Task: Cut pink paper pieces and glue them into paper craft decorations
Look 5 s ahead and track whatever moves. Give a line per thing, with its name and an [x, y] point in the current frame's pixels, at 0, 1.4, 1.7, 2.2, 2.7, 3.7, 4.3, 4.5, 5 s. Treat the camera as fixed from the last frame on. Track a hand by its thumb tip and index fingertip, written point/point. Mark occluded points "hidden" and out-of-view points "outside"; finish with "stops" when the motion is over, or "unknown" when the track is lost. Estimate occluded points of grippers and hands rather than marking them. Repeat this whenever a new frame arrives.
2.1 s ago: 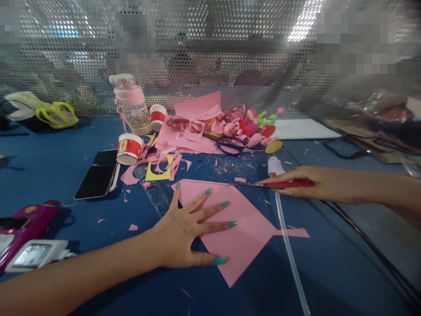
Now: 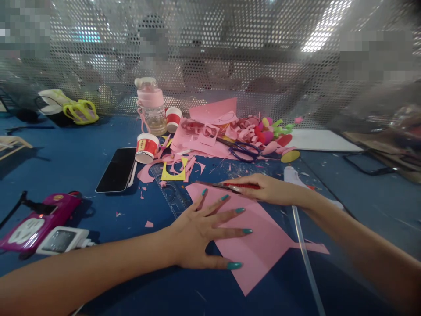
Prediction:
red utility knife: [238, 185] [240, 183] [244, 184] [254, 186] [253, 162] [243, 179] [250, 168] [239, 167] [238, 167]
thin pink paper strip: hidden hidden hidden hidden [225, 184] [227, 191] [209, 180] [209, 183] [212, 189]
right hand: [234, 190]/[220, 184] [238, 187]/[223, 181] [241, 189]/[227, 182] [252, 192]/[236, 184] [247, 174]/[243, 153] [234, 194]/[235, 163] [251, 173]/[255, 167] [246, 171]/[247, 166] [247, 171]/[247, 169]

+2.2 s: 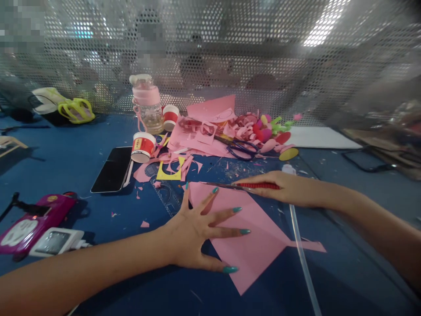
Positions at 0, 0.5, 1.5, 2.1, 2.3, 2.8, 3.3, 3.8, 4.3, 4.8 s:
red utility knife: [251, 185] [251, 161] [241, 179] [249, 167] [238, 166] [236, 166] [237, 174] stops
thin pink paper strip: hidden [222, 183] [224, 190] [205, 179] [205, 182] [208, 188] [206, 185] [207, 188] [205, 175] [205, 174]
white hot glue gun: [289, 170] [289, 170] [289, 170] [289, 170] [289, 170] [289, 170] [289, 170] [289, 170] [289, 170] [296, 185]
left hand: [230, 274]/[250, 234] [231, 279]/[251, 235] [206, 194]/[215, 188] [213, 190]/[208, 182] [214, 192]/[211, 182] [216, 197]/[213, 181] [214, 193]/[208, 182] [208, 185]/[205, 177] [197, 173]/[193, 172] [195, 170]/[191, 171]
right hand: [249, 191]/[233, 183] [244, 173]/[240, 151] [231, 194]/[231, 161] [249, 172]/[253, 165] [243, 170]/[244, 165] [244, 170]/[244, 167] [247, 176]/[245, 170] [217, 203]/[223, 210] [280, 185]/[283, 177] [284, 189]/[289, 183]

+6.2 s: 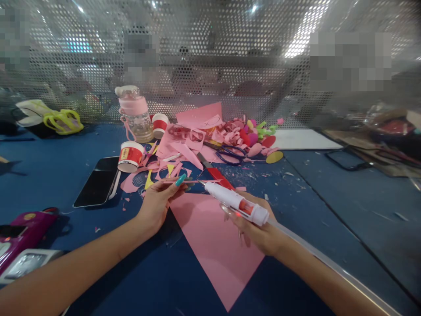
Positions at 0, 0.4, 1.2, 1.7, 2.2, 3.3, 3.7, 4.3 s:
white hot glue gun: [241, 206] [241, 206] [240, 206] [239, 207] [243, 204] [247, 183] [261, 169] [271, 186]
right hand: [225, 212]/[231, 217] [225, 213]/[232, 217] [227, 213]/[234, 217] [227, 215]/[233, 217] [230, 211]/[235, 213] [231, 189]/[247, 187] [249, 174]/[262, 173] [254, 189]/[255, 200]

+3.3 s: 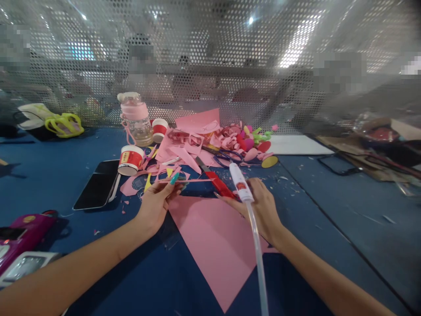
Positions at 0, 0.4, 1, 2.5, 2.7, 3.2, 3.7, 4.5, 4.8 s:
large pink paper sheet: [220, 243] [220, 243] [220, 243] [220, 243] [220, 243] [220, 243] [220, 243] [220, 259] [224, 265]
thin pink paper strip: [187, 181] [188, 182] [189, 182] [188, 182] [188, 182] [189, 182] [186, 181] [191, 186] [196, 192]
white hot glue gun: [242, 186] [256, 173] [263, 188] [257, 192] [257, 192] [266, 190] [270, 189] [274, 197] [274, 197]
left hand: [176, 181]/[174, 179] [176, 182]/[173, 182] [177, 181]/[175, 180] [177, 181]/[175, 180] [177, 181]/[175, 180] [176, 181]/[174, 181] [176, 181]/[174, 180] [182, 184]/[177, 182] [190, 191]/[186, 189]
right hand: [228, 192]/[243, 191] [245, 177]/[257, 177] [249, 191]/[250, 203] [240, 200]/[230, 191] [239, 199]/[230, 190] [246, 195]/[246, 203] [262, 201]/[279, 192] [201, 305]/[193, 230] [210, 265]/[198, 235]

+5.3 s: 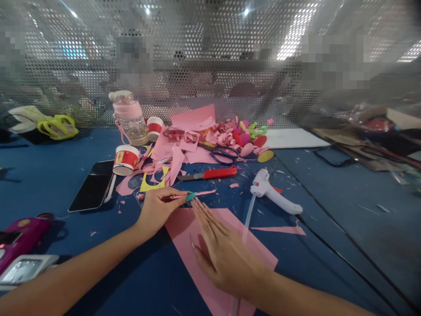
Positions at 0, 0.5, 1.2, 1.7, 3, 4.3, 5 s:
thin pink paper strip: [191, 195] [194, 194] [199, 193] stops
left hand: [188, 198]/[189, 193] [184, 195]/[188, 194] [199, 220]/[201, 190] [202, 222]/[199, 187] [204, 226]/[198, 187] [205, 228]/[198, 187] [204, 225]/[197, 185]
right hand: [199, 245]/[190, 212] [202, 245]/[191, 213] [202, 243]/[190, 221] [203, 240]/[191, 222] [208, 223]/[209, 184] [208, 225]/[210, 181] [207, 223]/[209, 181]

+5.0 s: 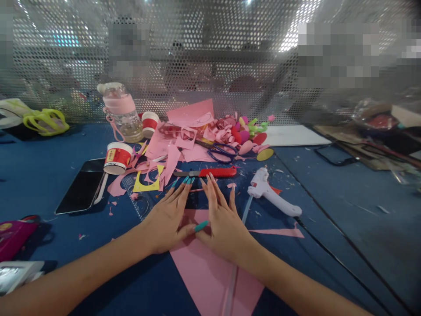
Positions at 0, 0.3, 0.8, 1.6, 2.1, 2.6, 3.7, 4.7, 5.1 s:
left hand: [198, 227]/[192, 185] [198, 226]/[193, 184] [199, 224]/[191, 184] [200, 226]/[201, 187] [197, 225]/[199, 187] [195, 230]/[195, 187] [179, 200]/[175, 180] [165, 192]/[164, 180] [165, 186]/[164, 180]
right hand: [202, 225]/[204, 181] [202, 224]/[204, 180] [200, 218]/[208, 175] [205, 214]/[217, 173] [204, 207]/[219, 173] [209, 205]/[218, 174] [210, 207]/[219, 171] [216, 195]/[209, 193] [210, 198]/[211, 190]

